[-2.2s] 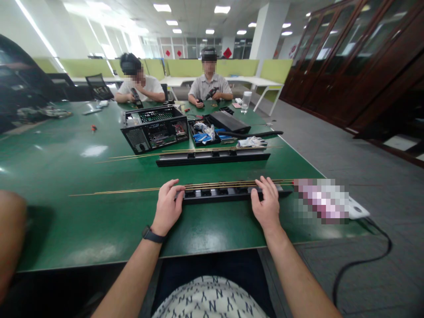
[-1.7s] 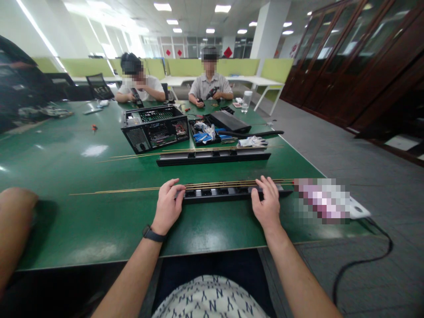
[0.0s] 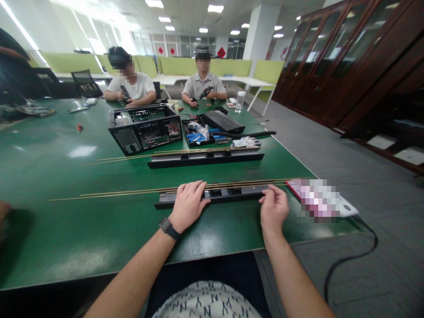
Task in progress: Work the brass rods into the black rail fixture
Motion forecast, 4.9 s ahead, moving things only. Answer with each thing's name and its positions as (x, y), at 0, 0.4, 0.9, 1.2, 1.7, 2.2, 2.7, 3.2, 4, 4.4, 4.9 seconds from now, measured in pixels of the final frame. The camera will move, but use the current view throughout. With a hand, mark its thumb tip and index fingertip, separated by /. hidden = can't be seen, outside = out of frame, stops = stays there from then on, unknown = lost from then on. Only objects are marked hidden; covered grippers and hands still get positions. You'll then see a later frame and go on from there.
left hand: (209, 199)/(208, 184) (201, 196)/(201, 182) (200, 197)/(200, 182) (202, 196)/(200, 182) (202, 196)/(200, 181) (201, 195)/(199, 181) (199, 191)/(200, 180) (209, 192)/(209, 180) (206, 192)/(206, 180) stops
right hand: (270, 190)/(269, 187) (261, 186)/(255, 187) (264, 181)/(259, 186) (262, 181)/(258, 185) (253, 181)/(251, 185) (252, 181)/(250, 186) (250, 182)/(248, 186) (250, 182)/(248, 186) (254, 181)/(250, 185) (253, 181)/(249, 185) (249, 182)/(246, 186)

